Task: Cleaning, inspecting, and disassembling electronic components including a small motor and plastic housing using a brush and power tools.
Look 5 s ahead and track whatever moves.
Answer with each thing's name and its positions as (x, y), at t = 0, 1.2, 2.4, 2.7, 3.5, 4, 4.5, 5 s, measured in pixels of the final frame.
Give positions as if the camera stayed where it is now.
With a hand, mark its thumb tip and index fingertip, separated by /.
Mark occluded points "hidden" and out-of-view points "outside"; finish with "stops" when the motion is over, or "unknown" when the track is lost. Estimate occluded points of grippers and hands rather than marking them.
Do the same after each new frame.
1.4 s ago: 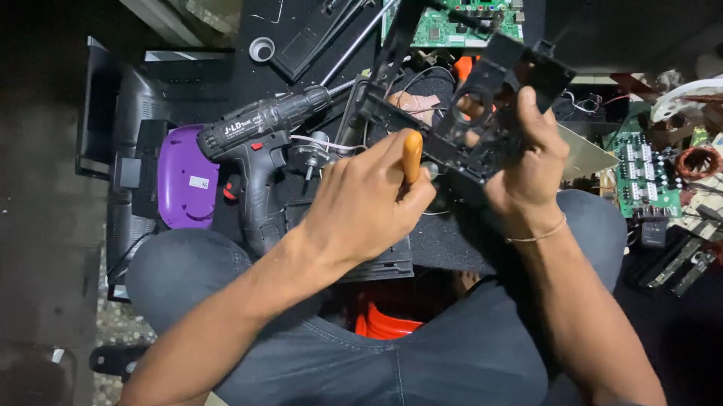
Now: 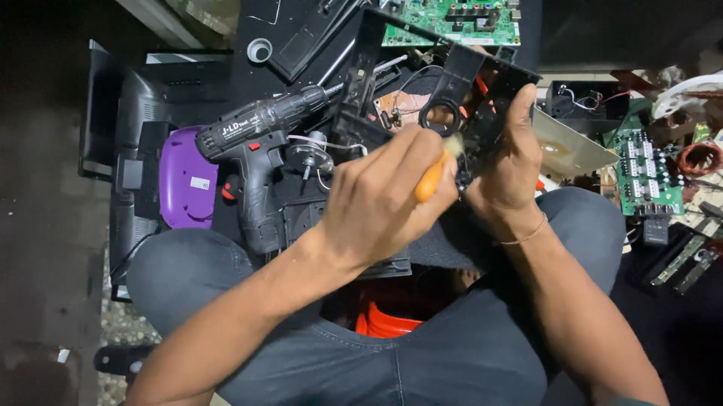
orange-handled brush: (437, 171) (335, 129) stops
black plastic housing frame: (435, 96) (524, 66) (512, 76) (511, 78) (522, 74) (480, 87) (535, 72) (507, 73)
small yellowish gear: hidden (454, 154) hidden hidden (456, 164) (482, 143) (419, 150) (420, 164)
left hand: (447, 159)/(428, 171) (336, 126)/(310, 122) (437, 166)/(437, 170) (433, 157)/(428, 171) (462, 173)/(449, 167) (482, 165)/(494, 152) (419, 159)/(435, 142) (428, 146)/(422, 126)
right hand: (529, 86)/(467, 65) (627, 56)/(576, 28) (603, 66)/(538, 54) (601, 68)/(537, 53) (613, 64)/(552, 53) (573, 83)/(507, 65) (626, 64)/(577, 54) (590, 70)/(560, 74)

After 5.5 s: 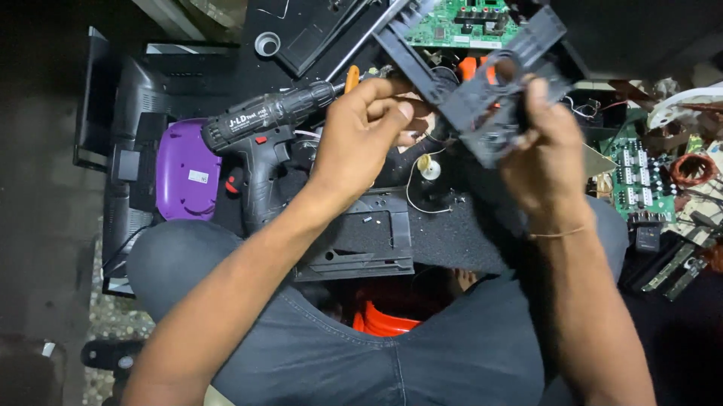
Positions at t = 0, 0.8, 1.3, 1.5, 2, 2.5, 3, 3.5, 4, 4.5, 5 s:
orange-handled brush: (352, 79) (352, 79) (352, 79) (352, 79) (348, 111) (382, 114) (398, 87) (388, 91) stops
black plastic housing frame: (483, 68) (542, 66) (500, 87) (499, 85) (496, 85) (491, 66) stops
small motor with round metal plate and wires: (305, 152) (305, 152) (305, 152) (305, 152) hidden hidden hidden (325, 156) (339, 168) (401, 122) (457, 113)
left hand: (407, 107)/(410, 87) (324, 93)/(317, 79) (298, 85)/(288, 64) (335, 99)/(318, 95) (350, 117)/(336, 127) (389, 136)/(386, 132) (399, 86)/(392, 57) (337, 174)/(321, 131) (335, 168)/(329, 152) (403, 152)/(398, 166) (335, 86)/(338, 65)
right hand: (535, 73)/(508, 83) (589, 66)/(562, 79) (528, 96)/(547, 80) (546, 80)/(553, 85) (561, 76)/(569, 75) (565, 81)/(567, 62) (454, 119)/(452, 113) (458, 118)/(454, 114) (446, 127)/(443, 127) (396, 179)/(396, 137) (509, 100)/(451, 78)

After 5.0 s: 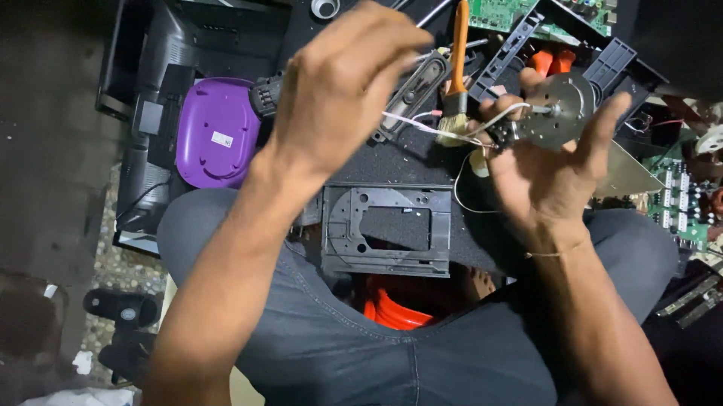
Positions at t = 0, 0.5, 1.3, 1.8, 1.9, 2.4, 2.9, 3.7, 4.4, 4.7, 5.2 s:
small motor with round metal plate and wires: (558, 111) (565, 103) (568, 102) (571, 100) (576, 98) (609, 92) (622, 88) (638, 91) (676, 77) (672, 82) (667, 83)
black cordless drill: (271, 97) (271, 97) (271, 97) (315, 96) (314, 96) (316, 69) (271, 59) (488, 192) (429, 270) (403, 279) (398, 276)
left hand: (412, 61)/(426, 38) (365, 98)/(341, 42) (323, 137)/(278, 137) (321, 143)/(275, 135) (318, 145)/(272, 136) (310, 130)/(266, 114) (306, 137)/(290, 96) (405, 258)/(430, 220) (418, 303)/(418, 293) (404, 311)/(394, 320) (395, 302)/(406, 280)
right hand: (624, 104)/(540, 70) (624, 96)/(530, 77) (614, 91)/(517, 80) (616, 90)/(518, 80) (623, 90)/(522, 79) (656, 85)/(555, 78) (670, 80)/(567, 71) (685, 78)/(583, 69) outside/(592, 69) (719, 68)/(585, 72) (717, 78)/(581, 80)

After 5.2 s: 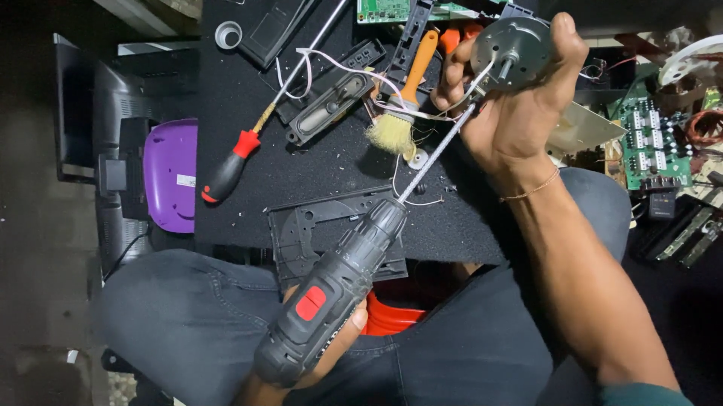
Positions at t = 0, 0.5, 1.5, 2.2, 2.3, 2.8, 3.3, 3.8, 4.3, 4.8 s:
left hand: (358, 312)/(364, 288) (353, 295)/(358, 286) (357, 292)/(345, 322) (365, 301)/(365, 306) (364, 305)/(367, 302) (361, 303)/(368, 295) (367, 299)/(373, 306) (365, 304)/(370, 305) (367, 301)/(365, 311) (368, 294)/(356, 316)
right hand: (573, 32)/(460, 59) (568, 31)/(464, 59) (561, 30)/(449, 57) (550, 34)/(457, 53) (555, 35)/(457, 56) (553, 31)/(464, 53) (557, 34)/(465, 56) (558, 30)/(460, 56) stops

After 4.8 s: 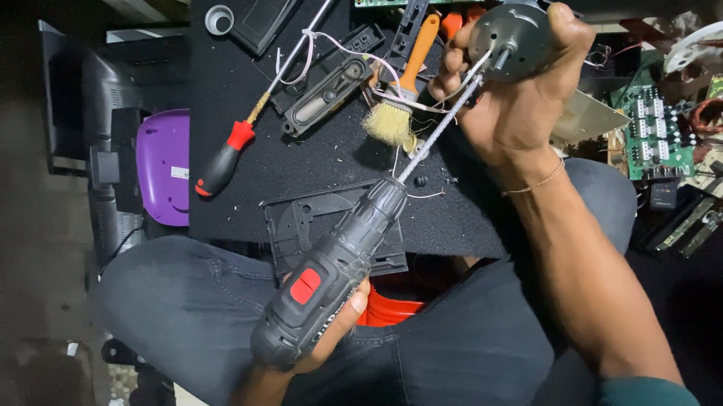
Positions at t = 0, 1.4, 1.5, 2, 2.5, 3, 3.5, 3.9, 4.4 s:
small motor with round metal plate and wires: (511, 42) (508, 38) (506, 40) (515, 37) (511, 36) (512, 44) (514, 42) (499, 45) (495, 50)
black cordless drill: (321, 281) (337, 288) (341, 292) (348, 290) (346, 289) (339, 295) (273, 299) (167, 182) (208, 114)
left hand: (369, 292)/(357, 313) (352, 270)/(362, 280) (370, 291)/(368, 306) (376, 286)/(360, 308) (378, 290)/(358, 310) (371, 288)/(359, 309) (291, 273)/(306, 249) (218, 187)/(246, 167) (242, 113)/(272, 107)
right hand: (566, 12)/(465, 38) (579, 19)/(465, 38) (575, 20)/(460, 40) (585, 9)/(467, 32) (574, 11)/(473, 27) (554, 21)/(456, 41) (547, 17)/(459, 36) (530, 16)/(442, 35) (532, 22)/(451, 37)

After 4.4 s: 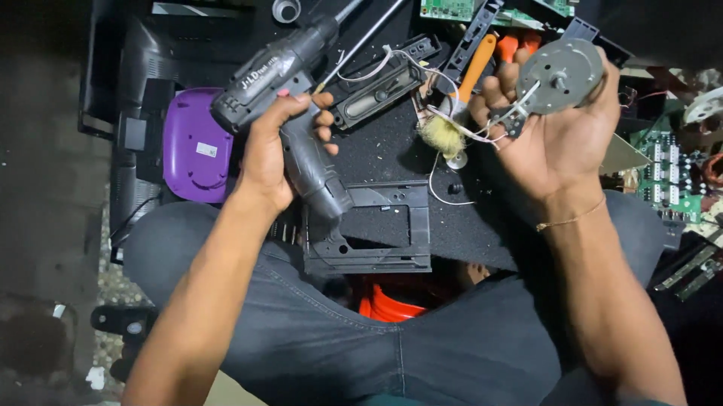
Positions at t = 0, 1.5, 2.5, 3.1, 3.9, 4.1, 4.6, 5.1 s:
small motor with round metal plate and wires: (560, 77) (577, 82) (589, 85) (553, 93) (532, 100) (519, 105) (482, 138) (477, 143)
black cordless drill: (280, 96) (300, 89) stops
left hand: (306, 100)/(330, 99) (355, 126)/(343, 127) (426, 138)/(436, 132) (460, 169)/(452, 137) (397, 136)/(393, 129) (383, 128)/(380, 130) (388, 142)/(379, 137) (386, 143)/(383, 143)
right hand: (600, 56)/(519, 59) (620, 60)/(539, 70) (630, 72)/(553, 66) (594, 88)/(526, 67) (570, 72)/(502, 73) (524, 96)/(483, 84) (442, 161)/(460, 101) (438, 162)/(457, 101)

